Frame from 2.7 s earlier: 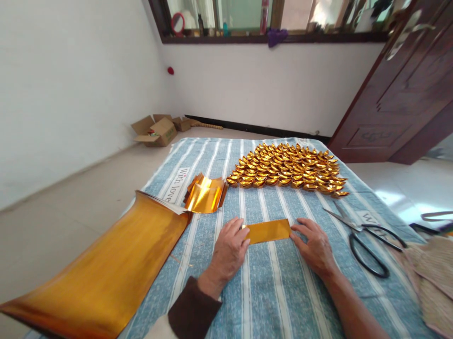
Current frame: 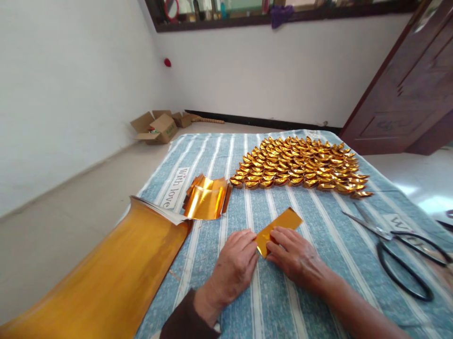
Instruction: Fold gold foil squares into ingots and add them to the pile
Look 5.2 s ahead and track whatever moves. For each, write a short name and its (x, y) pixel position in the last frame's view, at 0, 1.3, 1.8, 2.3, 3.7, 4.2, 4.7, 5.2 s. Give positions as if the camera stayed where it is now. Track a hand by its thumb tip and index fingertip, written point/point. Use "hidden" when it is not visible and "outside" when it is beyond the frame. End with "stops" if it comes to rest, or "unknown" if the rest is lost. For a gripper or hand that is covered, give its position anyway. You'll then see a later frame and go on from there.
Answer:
left hand: (257, 251)/(264, 247) (256, 243)/(261, 246) (254, 239)/(257, 245) (253, 237)/(255, 245) (253, 238)/(255, 244) (250, 236)/(252, 244) (276, 276)/(282, 256) (285, 282)/(278, 252)
right hand: (268, 253)/(268, 252) (275, 247)/(274, 251) (272, 238)/(275, 244) (276, 239)/(276, 245) (276, 234)/(276, 243) stops

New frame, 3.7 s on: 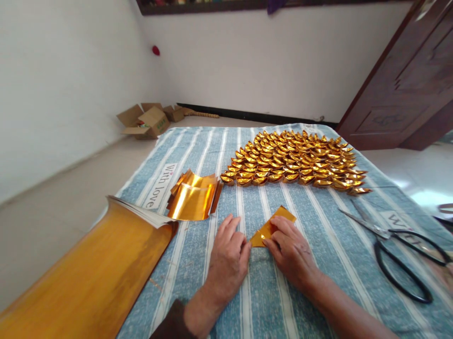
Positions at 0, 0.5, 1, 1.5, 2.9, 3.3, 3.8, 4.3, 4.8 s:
left hand: (244, 241)/(246, 248) (241, 239)/(244, 248) (269, 283)/(275, 261) (278, 288)/(271, 256) (277, 285)/(267, 247) (278, 286)/(268, 248) (275, 282)/(269, 245) (267, 280)/(262, 245) (260, 277)/(251, 245)
right hand: (269, 236)/(269, 246) (268, 236)/(269, 245) (271, 235)/(271, 247) (269, 236)/(271, 246) (269, 236)/(274, 245) (274, 237)/(277, 243) (269, 238)/(276, 240) stops

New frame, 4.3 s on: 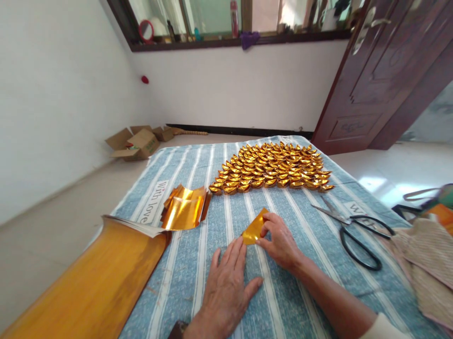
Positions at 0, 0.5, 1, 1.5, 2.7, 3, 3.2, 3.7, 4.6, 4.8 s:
small folded gold foil piece: (254, 229) (252, 230) (254, 229) (256, 236) (258, 269) (258, 267) (263, 251) (267, 252) (258, 240) (258, 239)
left hand: (255, 276)/(249, 245) (249, 274)/(240, 247) (241, 255)/(242, 249) (238, 248)/(237, 246) (244, 248)/(245, 227) (240, 251)/(242, 225) (244, 256)/(252, 239) (269, 282)/(270, 266) (256, 264)/(256, 243) (262, 279)/(256, 245)
right hand: (260, 239)/(262, 238) (261, 240)/(263, 238) (267, 225)/(268, 224) (270, 220)/(269, 215) (251, 250)/(250, 254) (247, 254)/(245, 250) (254, 238)/(260, 238) (262, 230)/(264, 235) (259, 241)/(263, 229) (256, 250)/(263, 229)

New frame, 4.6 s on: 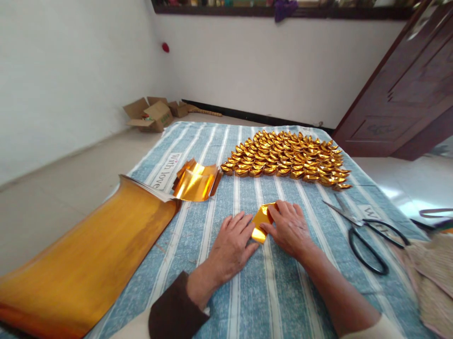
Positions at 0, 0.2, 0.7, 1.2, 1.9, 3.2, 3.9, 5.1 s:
small folded gold foil piece: (261, 222) (262, 222) (262, 218) (262, 217) (261, 220) (263, 213) stops
left hand: (257, 244)/(259, 225) (260, 257)/(259, 227) (258, 275)/(257, 229) (258, 237)/(259, 234) (256, 240)/(260, 234) (252, 219)/(250, 226) (258, 242)/(264, 234) (267, 259)/(265, 229)
right hand: (262, 223)/(268, 213) (258, 231)/(268, 213) (256, 232)/(268, 212) (256, 232)/(266, 208) (263, 231)/(265, 220) (263, 222)/(266, 229) (263, 218)/(265, 228) (262, 217)/(264, 226)

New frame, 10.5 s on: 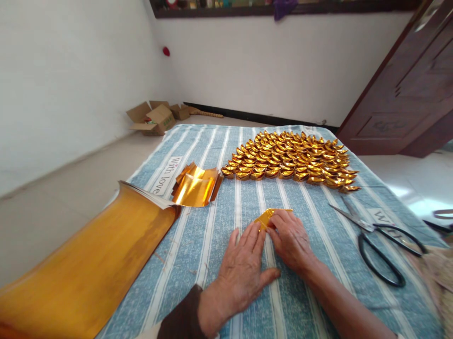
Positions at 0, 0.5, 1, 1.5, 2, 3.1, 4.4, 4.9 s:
small folded gold foil piece: (266, 218) (264, 220) (263, 221) (262, 220) (264, 217) (268, 218) (264, 227) (266, 227)
left hand: (279, 273)/(270, 231) (268, 267)/(263, 231) (257, 260)/(250, 233) (249, 253)/(243, 229) (265, 254)/(263, 228) (257, 222)/(258, 223) (255, 228)/(254, 236) (259, 228)/(256, 239)
right hand: (271, 227)/(270, 231) (270, 225)/(270, 230) (270, 225)/(270, 230) (268, 225)/(269, 228) (270, 225)/(269, 229) (280, 210)/(272, 206) (282, 232)/(278, 235) (276, 227)/(276, 232)

